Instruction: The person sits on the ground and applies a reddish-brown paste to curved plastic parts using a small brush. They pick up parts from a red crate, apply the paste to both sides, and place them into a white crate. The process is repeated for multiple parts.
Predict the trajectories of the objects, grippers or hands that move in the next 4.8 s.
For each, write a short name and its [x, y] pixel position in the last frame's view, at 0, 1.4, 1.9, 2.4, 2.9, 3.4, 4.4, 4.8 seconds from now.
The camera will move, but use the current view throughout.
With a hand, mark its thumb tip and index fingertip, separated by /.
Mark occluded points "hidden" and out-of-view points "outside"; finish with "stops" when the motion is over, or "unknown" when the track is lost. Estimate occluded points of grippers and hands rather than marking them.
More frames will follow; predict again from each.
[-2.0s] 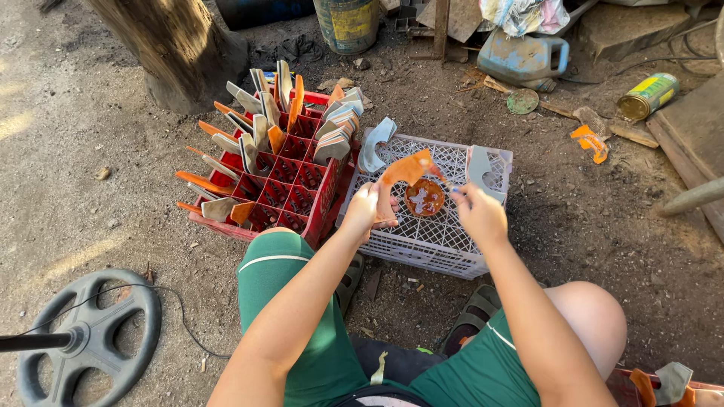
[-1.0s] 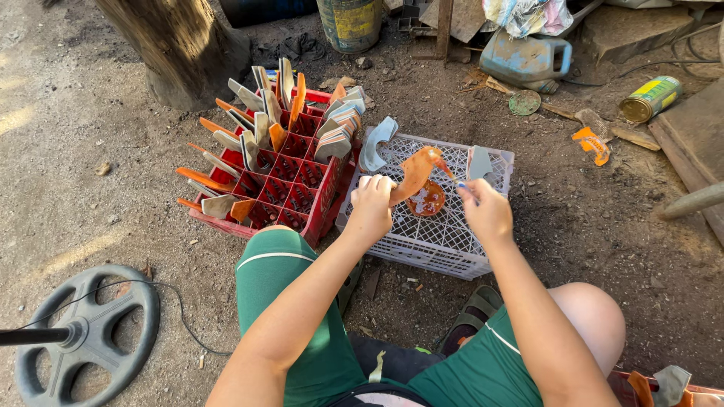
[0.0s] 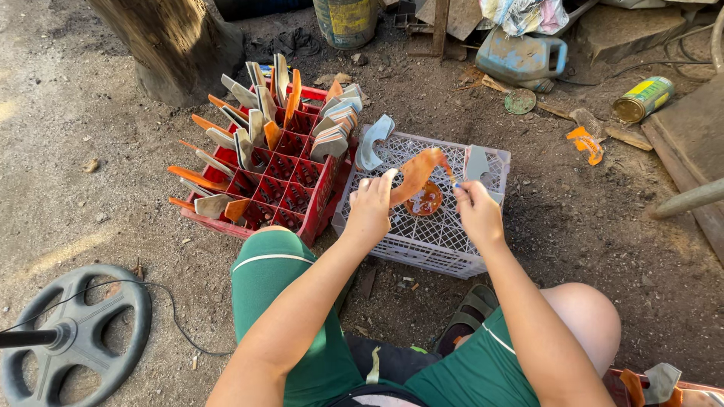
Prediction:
orange-coated curved plastic part: [413, 175] [440, 202] [398, 184] [399, 186] [409, 190] [403, 192] [415, 196] [417, 202]
blue and white toothbrush: [456, 183] [473, 173] [447, 206] [451, 197] [441, 213] [440, 211] [459, 198] [454, 208]
left hand: [383, 212]/[394, 172] [394, 223]/[416, 190] [388, 225]/[377, 203] [391, 225]/[377, 203] [389, 218]/[386, 206] [401, 232]/[384, 205] [387, 227]/[393, 205] [383, 230]/[393, 208]
right hand: [456, 193]/[460, 192] [463, 186]/[466, 200] [450, 209]/[451, 202] [453, 206]/[457, 200] [440, 216]/[444, 212] [438, 214]/[445, 213] [453, 208]/[456, 204] [452, 207]/[455, 204]

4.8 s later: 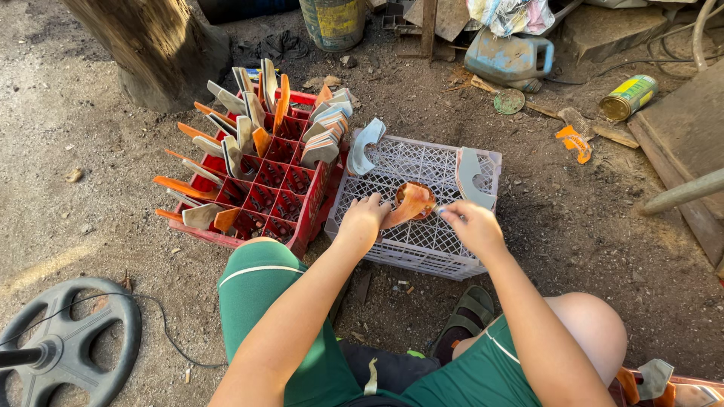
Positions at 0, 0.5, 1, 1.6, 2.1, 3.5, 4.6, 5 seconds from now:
orange-coated curved plastic part: [408, 206] [410, 207] [403, 197] [390, 188] stops
blue and white toothbrush: [446, 211] [450, 203] [447, 201] [432, 216] [464, 178] [468, 173] [423, 195] [435, 186]
left hand: [375, 235]/[385, 212] [380, 218]/[382, 213] [376, 228]/[379, 211] [367, 215]/[367, 200] [395, 227]/[372, 200] [380, 200]/[389, 199] [375, 192]/[397, 196] [377, 195]/[399, 197]
right hand: [444, 211]/[447, 207] [449, 211]/[454, 212] [446, 208]/[447, 211] [440, 217]/[443, 224] [468, 185]/[467, 187] [469, 183]/[471, 178] [428, 200]/[430, 194] [434, 199]/[434, 192]

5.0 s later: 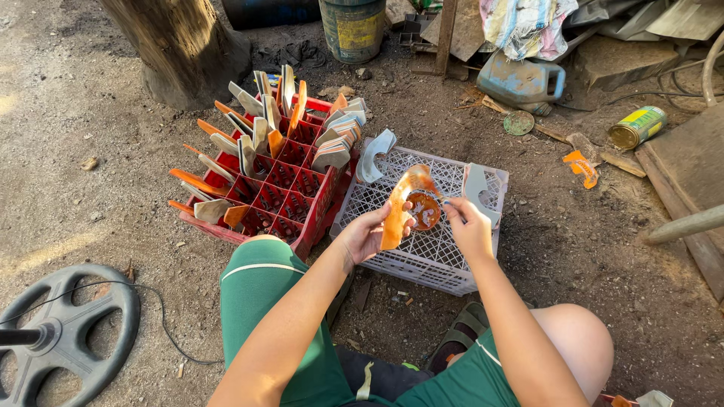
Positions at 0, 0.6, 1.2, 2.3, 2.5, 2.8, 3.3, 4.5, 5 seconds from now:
blue and white toothbrush: [443, 200] [443, 204] [439, 203] [459, 195] [453, 199] [448, 201] [459, 201] [458, 205] [441, 200]
right hand: [442, 213]/[442, 205] [444, 213]/[445, 207] [438, 209]/[441, 209] [458, 202]/[458, 201] [456, 206]/[458, 203] [454, 204]/[455, 200] [458, 205]/[460, 204] [457, 211]/[462, 205] [444, 205]/[449, 199]

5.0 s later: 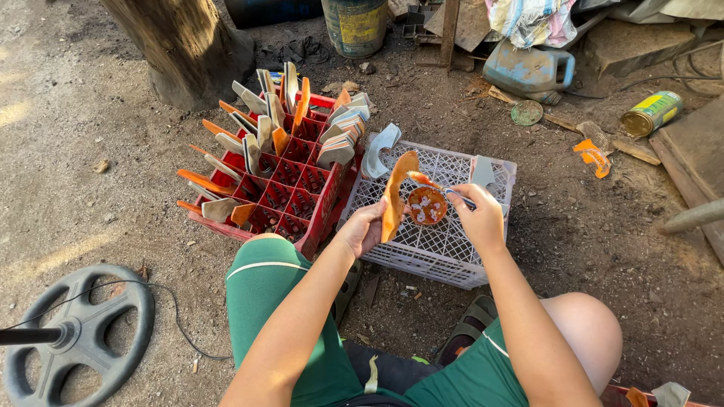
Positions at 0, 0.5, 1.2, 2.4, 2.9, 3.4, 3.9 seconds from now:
blue and white toothbrush: [446, 191] [438, 199] [447, 214] [453, 201] [448, 199] [442, 203] [454, 204]
right hand: [449, 196]/[454, 190] [444, 202]/[449, 195] [449, 216]/[456, 215] [452, 206]/[456, 202] [449, 202]/[452, 197] [443, 205]/[446, 199] [453, 208]/[466, 206]

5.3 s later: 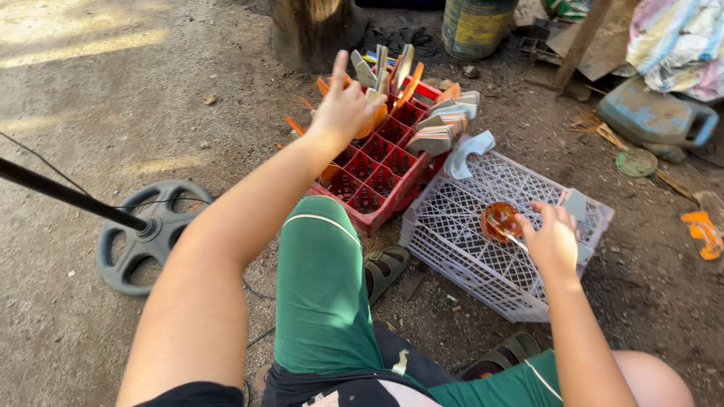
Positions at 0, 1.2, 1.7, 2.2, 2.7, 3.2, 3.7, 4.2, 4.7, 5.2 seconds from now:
orange-coated curved plastic part: [369, 119] [358, 114] [358, 113] [350, 110] [357, 126] [356, 135] [357, 129] [369, 127] stops
blue and white toothbrush: [509, 236] hidden hidden hidden hidden [520, 252] stops
gray curved plastic parts: [575, 210] [575, 210] [575, 210] [575, 210] [575, 210] [575, 210] [575, 210] [575, 210] [575, 210] [568, 225]
left hand: [350, 112]/[385, 95] [338, 122]/[356, 115] [330, 127]/[377, 118] [322, 138]/[320, 115] [333, 146]/[331, 126] [339, 148]/[335, 126] [340, 149]/[339, 129] [407, 178]/[413, 154] [461, 216]/[467, 199] [454, 227]/[459, 208]
right hand: [517, 217]/[533, 205] [341, 96]/[355, 87] [351, 91]/[363, 85] [352, 84]/[364, 85] [358, 107]/[366, 100] [354, 119]/[367, 116] [357, 104]/[365, 103] [539, 197]/[543, 195] [550, 253]/[577, 246] [556, 250]/[577, 244]

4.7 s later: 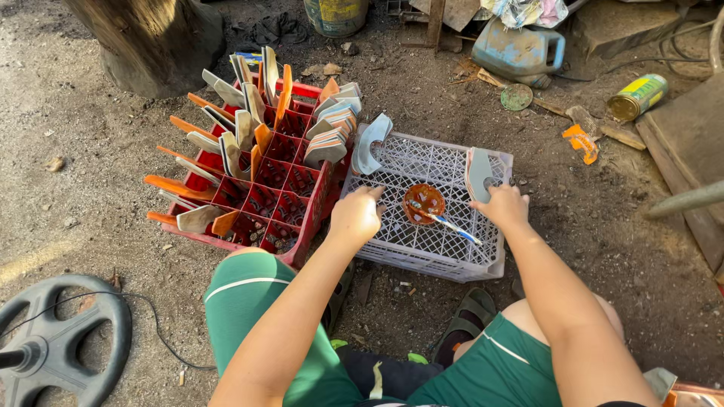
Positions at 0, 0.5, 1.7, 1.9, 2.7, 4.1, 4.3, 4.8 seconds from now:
gray curved plastic parts: [478, 174] [478, 177] [488, 178] [487, 171] [371, 231] [359, 206] [369, 213] [436, 229]
pinkish curved plastic part: hidden hidden hidden hidden [380, 223] [376, 234] [389, 249] [370, 220]
left hand: [382, 209]/[381, 189] [379, 220]/[378, 200] [381, 219]/[379, 199] [386, 220]/[382, 199] [371, 228]/[377, 234] [359, 218]/[366, 209] [377, 222]/[361, 204] [420, 277]/[435, 231]
right hand: [471, 208]/[490, 193] [475, 203]/[490, 190] [508, 173]/[498, 178] [511, 159]/[490, 165] [382, 237]/[388, 237] [394, 236]/[386, 223] [405, 240]/[393, 227] [456, 198]/[434, 203]

